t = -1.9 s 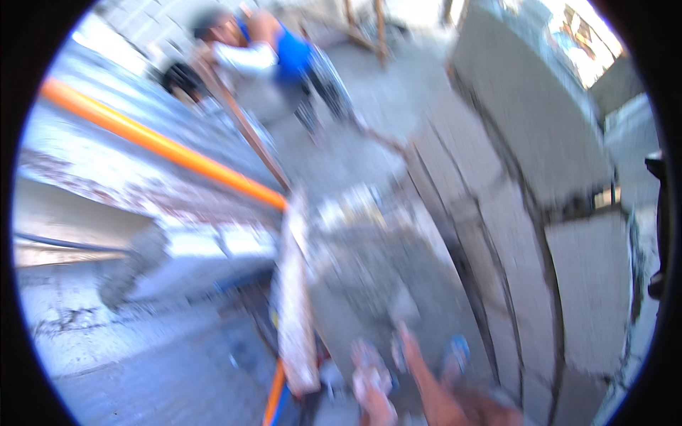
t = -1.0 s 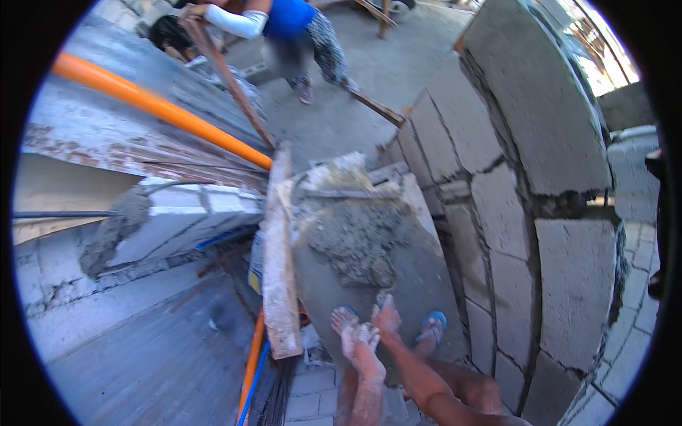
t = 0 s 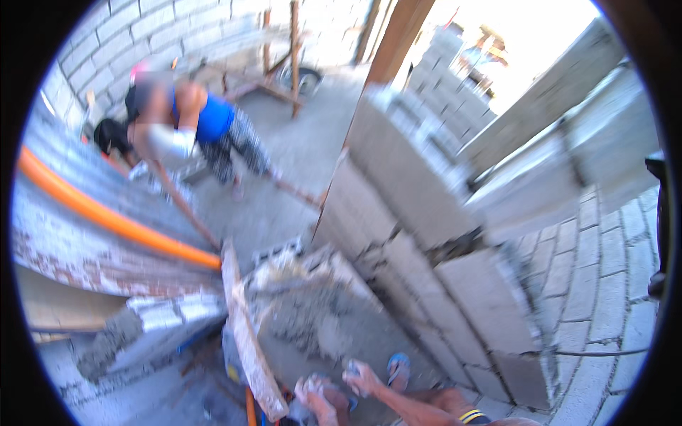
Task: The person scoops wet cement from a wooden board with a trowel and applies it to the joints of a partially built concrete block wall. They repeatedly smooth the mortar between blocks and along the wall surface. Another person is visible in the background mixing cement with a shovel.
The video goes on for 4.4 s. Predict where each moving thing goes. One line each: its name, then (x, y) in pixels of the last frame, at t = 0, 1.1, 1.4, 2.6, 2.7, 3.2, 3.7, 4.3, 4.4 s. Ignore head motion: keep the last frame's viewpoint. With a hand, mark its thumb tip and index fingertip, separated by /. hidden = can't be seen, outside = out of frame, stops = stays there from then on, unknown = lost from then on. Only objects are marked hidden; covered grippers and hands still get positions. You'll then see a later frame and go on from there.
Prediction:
metal masonry trowel: (340, 349) (483, 117) (495, 163) (475, 198) (480, 190) (464, 202) (488, 206) (476, 213) (475, 205)
left hand: (309, 383)/(303, 378) (302, 418)/(298, 411) outside outside outside outside outside outside outside
right hand: (345, 377)/(349, 376) (515, 121)/(505, 120) (510, 193)/(492, 202) (498, 202)/(479, 208) (504, 195)/(488, 199) (476, 197)/(465, 208) (505, 206)/(488, 209) (496, 217)/(479, 227) (492, 198)/(475, 207)

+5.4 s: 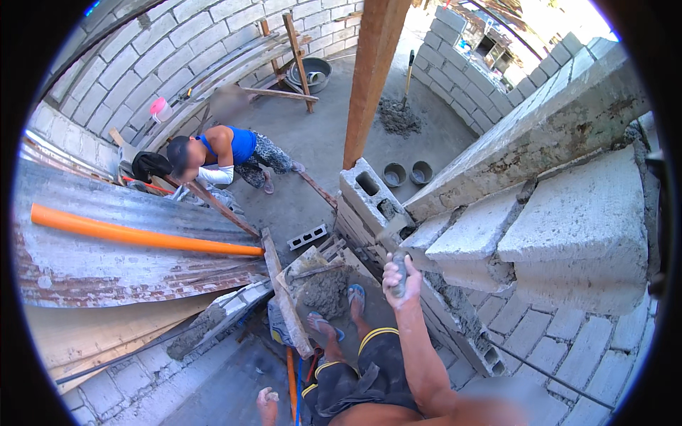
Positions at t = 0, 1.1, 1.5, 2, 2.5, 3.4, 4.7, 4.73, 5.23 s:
metal masonry trowel: (393, 250) (353, 221) (385, 264) (406, 299) (391, 249) (354, 267) (351, 275) (343, 268) (335, 271)
left hand: (271, 396)/(268, 388) (336, 367)/(319, 360) (336, 365)/(324, 359) (301, 369)/(291, 368) (295, 391)/(291, 390) (366, 337)/(362, 326) (348, 321)/(345, 319) (350, 321)/(347, 318) (342, 323)/(336, 321)
right hand: (405, 256)/(393, 256) (350, 242)/(362, 238) (381, 280)/(389, 277) (403, 318)/(411, 314) (397, 252)/(386, 256) (368, 280)/(362, 272) (358, 292)/(358, 283) (356, 283)/(355, 275) (349, 278)/(342, 276)

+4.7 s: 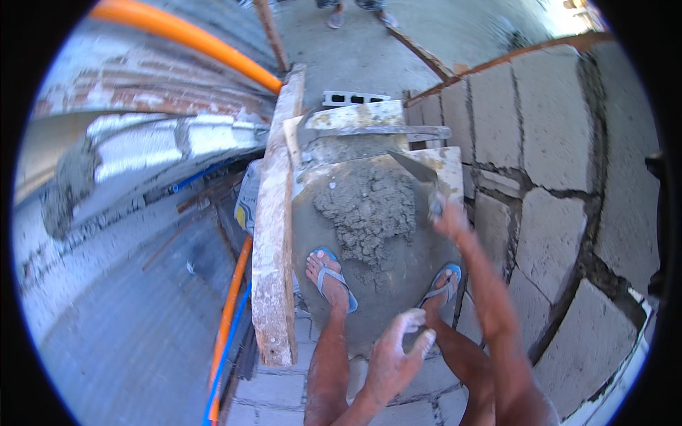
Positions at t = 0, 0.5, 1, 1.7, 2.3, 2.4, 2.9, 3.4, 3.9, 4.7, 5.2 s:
metal masonry trowel: (424, 177) (417, 175) (414, 248) (414, 212) (406, 231) (406, 252) (417, 235) (411, 256) (417, 311) (396, 262) (386, 257)
left hand: (429, 335)/(418, 316) (407, 329)/(391, 310) (431, 330)/(416, 308) (403, 324)/(388, 306) (426, 330)/(418, 313) (420, 325)/(409, 309) (417, 324)/(406, 307) (418, 326)/(411, 307) (430, 327)/(423, 309) (413, 318)/(403, 301) (435, 328)/(424, 310)
right hand: (432, 219)/(437, 203) (437, 206)/(425, 192) (436, 271)/(437, 259) (452, 229)/(445, 218) (421, 267)/(425, 254) (419, 280)/(429, 269) (433, 250)/(430, 232) (419, 293)/(424, 279) (392, 323)/(402, 314) (379, 295)/(390, 291) (392, 294)/(400, 291)

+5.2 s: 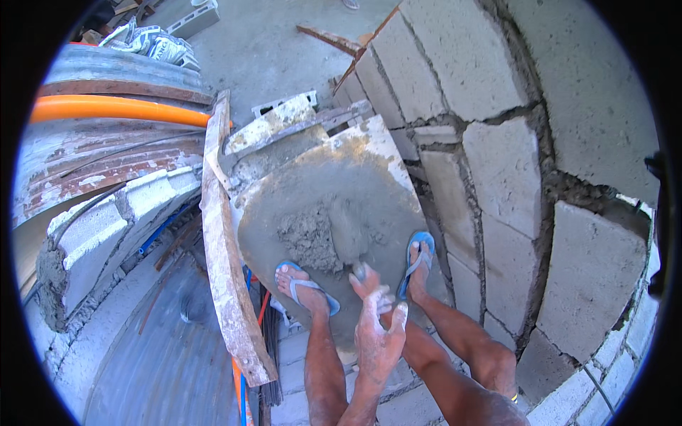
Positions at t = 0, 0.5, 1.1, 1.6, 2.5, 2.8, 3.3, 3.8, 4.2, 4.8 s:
metal masonry trowel: (350, 247) (375, 287) hidden hidden hidden hidden hidden hidden hidden (565, 371)
left hand: (402, 308)/(386, 292) (276, 298)/(259, 292) (201, 374)/(199, 364) unknown
right hand: (367, 281)/(376, 275) (389, 342)/(392, 328) unknown

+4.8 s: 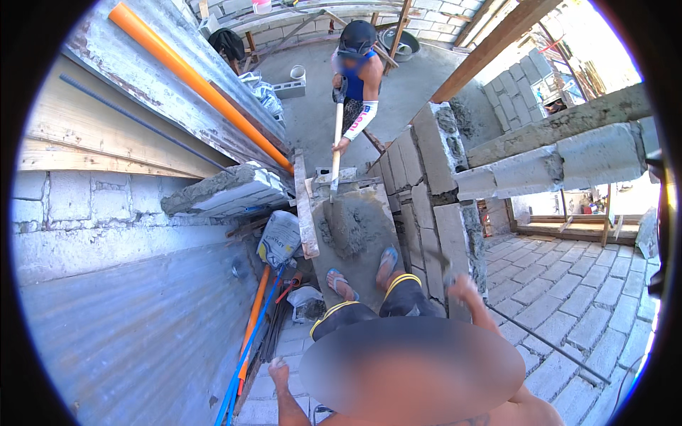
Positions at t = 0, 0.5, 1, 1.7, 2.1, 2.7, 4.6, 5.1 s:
metal masonry trowel: (443, 266) (449, 310) (427, 198) (435, 160) (434, 159) (430, 151) (454, 168) (449, 143)
left hand: (284, 361)/(281, 358) (288, 303)/(295, 299) (282, 303)/(283, 304) (264, 148)/(265, 148) (276, 108)/(279, 106) (231, 140)/(231, 139) unknown
right hand: (449, 291)/(456, 284) (444, 327)/(445, 329) (430, 215)/(430, 220) (443, 167)/(436, 173) (437, 170)/(431, 172) (433, 162)/(429, 167) (455, 175)/(446, 171) (448, 152)/(444, 155)

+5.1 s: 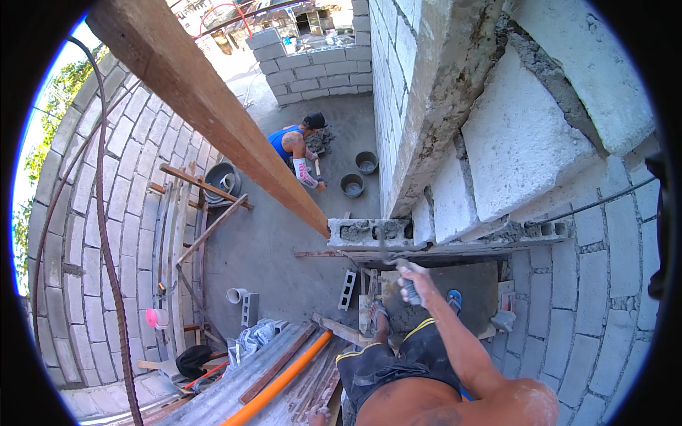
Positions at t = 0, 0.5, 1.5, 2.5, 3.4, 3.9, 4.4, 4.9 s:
metal masonry trowel: (388, 259) (409, 255) (447, 295) (437, 310) (452, 309) (467, 307) (463, 316) (500, 268)
right hand: (399, 266)/(399, 268) (418, 267)/(418, 270) (464, 303)/(464, 300) (446, 312)/(450, 306) (460, 321)/(461, 311) (470, 312)/(476, 312) (476, 319)/(479, 317) (516, 270)/(516, 269)

